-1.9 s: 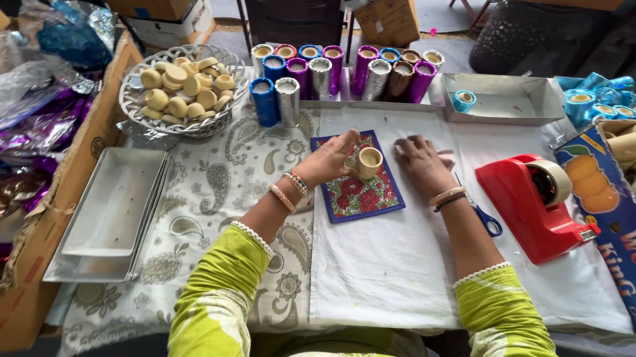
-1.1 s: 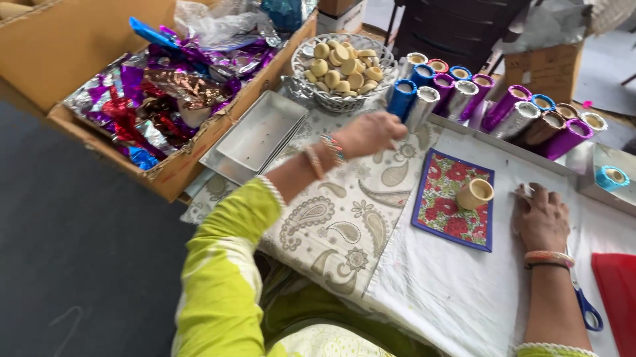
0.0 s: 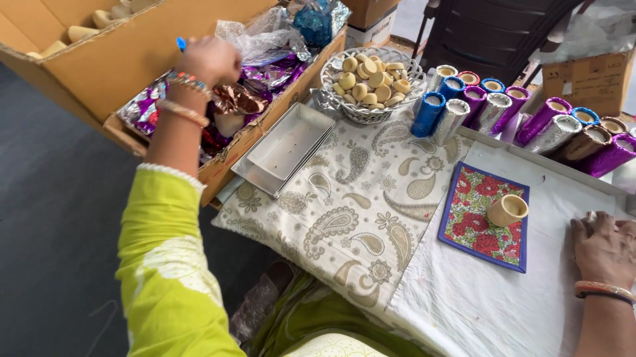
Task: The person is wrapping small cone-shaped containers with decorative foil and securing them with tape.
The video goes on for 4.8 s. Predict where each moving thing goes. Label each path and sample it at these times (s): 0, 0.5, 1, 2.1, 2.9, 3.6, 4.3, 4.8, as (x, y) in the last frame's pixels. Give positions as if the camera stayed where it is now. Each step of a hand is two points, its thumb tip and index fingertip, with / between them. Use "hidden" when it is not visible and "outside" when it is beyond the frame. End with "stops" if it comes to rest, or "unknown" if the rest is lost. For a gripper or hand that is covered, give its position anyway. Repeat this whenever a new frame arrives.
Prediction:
blue foil sheet with silver back: hidden hidden hidden hidden hidden (532, 190) (515, 192) (501, 217)
left hand: (231, 76)/(234, 71) (304, 37)/(304, 6) (317, 42)/(309, 43) (323, 78)/(316, 58) (387, 33)/(396, 33) (497, 249)/(504, 249) (493, 173)/(491, 182) (508, 197)/(508, 194)
right hand: (576, 221)/(602, 218) (569, 224)/(593, 226) (570, 228)/(597, 229) (572, 224)/(598, 218) (580, 199)/(613, 195) (544, 200)/(542, 196) (527, 200)/(540, 181) (516, 201)/(526, 185)

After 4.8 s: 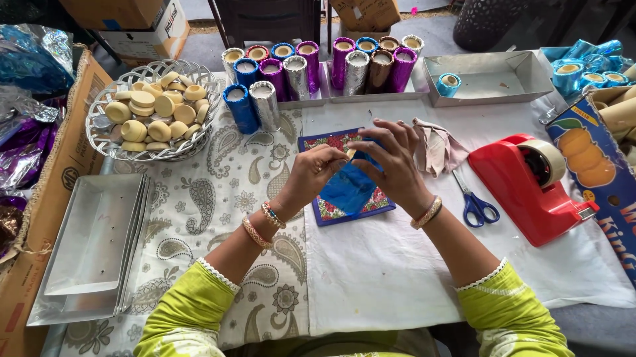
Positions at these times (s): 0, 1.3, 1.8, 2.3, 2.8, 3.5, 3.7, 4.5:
blue foil sheet with silver back: (350, 184) (338, 172) (368, 145) (365, 144) (363, 144) (364, 141) (365, 156) (347, 171)
left hand: (345, 162)/(345, 159) (313, 149)/(313, 153) (363, 276)/(364, 277) (364, 275)/(371, 279) (386, 307)/(380, 303) (392, 254)/(398, 255) (361, 192)/(373, 188) (338, 172)/(353, 148)
right hand: (352, 165)/(350, 148) (363, 158)/(368, 156) (398, 132)/(401, 130) (396, 133)/(398, 132) (392, 133)/(396, 133) (390, 130)/(393, 129) (385, 137)/(385, 137) (351, 162)/(357, 150)

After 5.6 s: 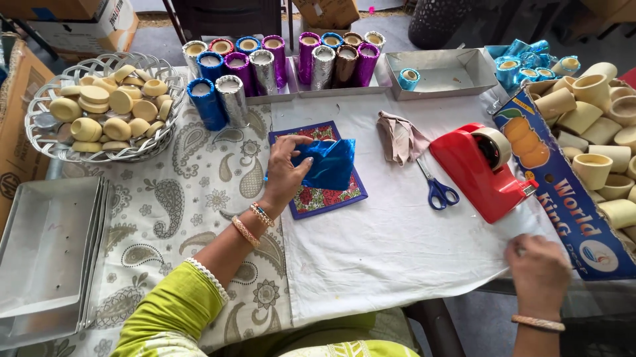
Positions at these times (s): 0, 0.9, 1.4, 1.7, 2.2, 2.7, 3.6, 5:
small beige cup-shaped container: (327, 145) (327, 145) (327, 145) (329, 161) (315, 153) (305, 164) (312, 166) (312, 164)
blue foil sheet with silver back: (326, 164) (310, 175) (305, 139) (302, 146) (313, 170) (309, 175) (304, 152) (311, 156)
left hand: (310, 159)/(312, 142) (307, 158)/(303, 153) (291, 138)/(293, 127) (285, 149)/(278, 127) (310, 170)/(297, 134) (293, 210)/(300, 182) (301, 187)/(302, 186) (308, 159)/(304, 147)
right hand: (518, 242)/(528, 248) (327, 177)/(316, 167) (346, 117)/(344, 112) (327, 174)/(323, 142) (311, 167)/(318, 135) (310, 166)/(304, 144) (317, 176)/(313, 155) (313, 158)/(313, 153)

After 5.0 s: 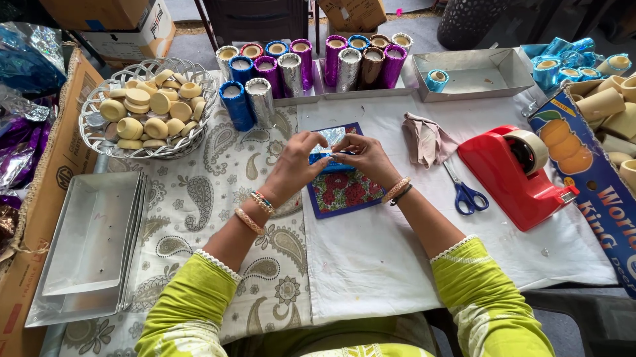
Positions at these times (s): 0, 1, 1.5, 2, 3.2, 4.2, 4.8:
strip of clear tape: hidden hidden hidden hidden hidden (565, 191) (571, 203)
left hand: (329, 157)/(325, 145) (325, 156)/(321, 155) (314, 145)/(309, 144) (331, 165)/(326, 157) stops
right hand: (334, 157)/(334, 152) (334, 163)/(330, 149) (332, 154)/(330, 150) (335, 150)/(330, 151) (559, 185)/(571, 187) (584, 197)/(592, 193) (584, 208)/(602, 210)

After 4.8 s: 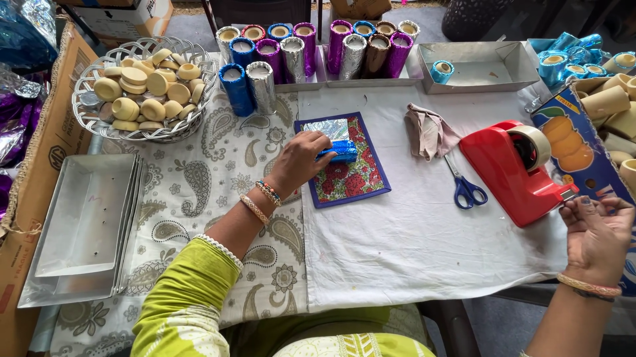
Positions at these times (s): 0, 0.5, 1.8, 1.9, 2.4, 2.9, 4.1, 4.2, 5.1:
strip of clear tape: (571, 197) (567, 204) (337, 139) (338, 139) (339, 140) (338, 144) hidden hidden hidden
left hand: (335, 155)/(328, 148) (336, 156)/(328, 148) (336, 159)/(330, 148) (336, 159)/(329, 150) (337, 158)/(330, 149) (337, 157)/(337, 138) (310, 142)/(298, 114) (312, 142)/(300, 113) (328, 127)/(323, 123)
right hand: (584, 202)/(602, 205) (571, 210)/(588, 216) (337, 138)/(346, 130) (339, 138)/(346, 129) (335, 143)/(342, 133) (336, 141)/(334, 138) (345, 171)/(329, 148) (345, 173)/(329, 148) (347, 161)/(334, 129)

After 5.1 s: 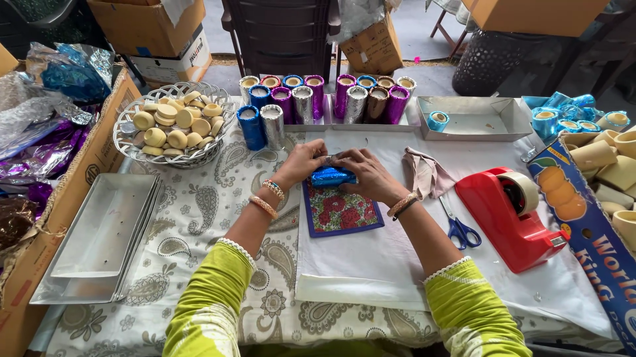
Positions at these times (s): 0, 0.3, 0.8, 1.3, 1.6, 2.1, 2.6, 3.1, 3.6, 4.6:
blue foil sheet with silver back: (332, 174) (334, 175) (336, 176) (336, 175) (334, 175) (333, 173) (338, 168) (343, 171) stops
left hand: (329, 160)/(325, 156) (331, 165)/(327, 157) (334, 166)/(338, 152) (335, 167)/(342, 161) (327, 166)/(333, 164) (325, 178)/(320, 172) (334, 179)/(337, 164) stops
right hand: (343, 190)/(332, 161) (344, 190)/(337, 160) (341, 187)/(338, 151) (340, 184)/(337, 165) (340, 184)/(337, 167) (341, 183)/(338, 167) (342, 180)/(342, 168) (512, 180)/(520, 185) (563, 228)/(562, 226) (576, 230)/(578, 224)

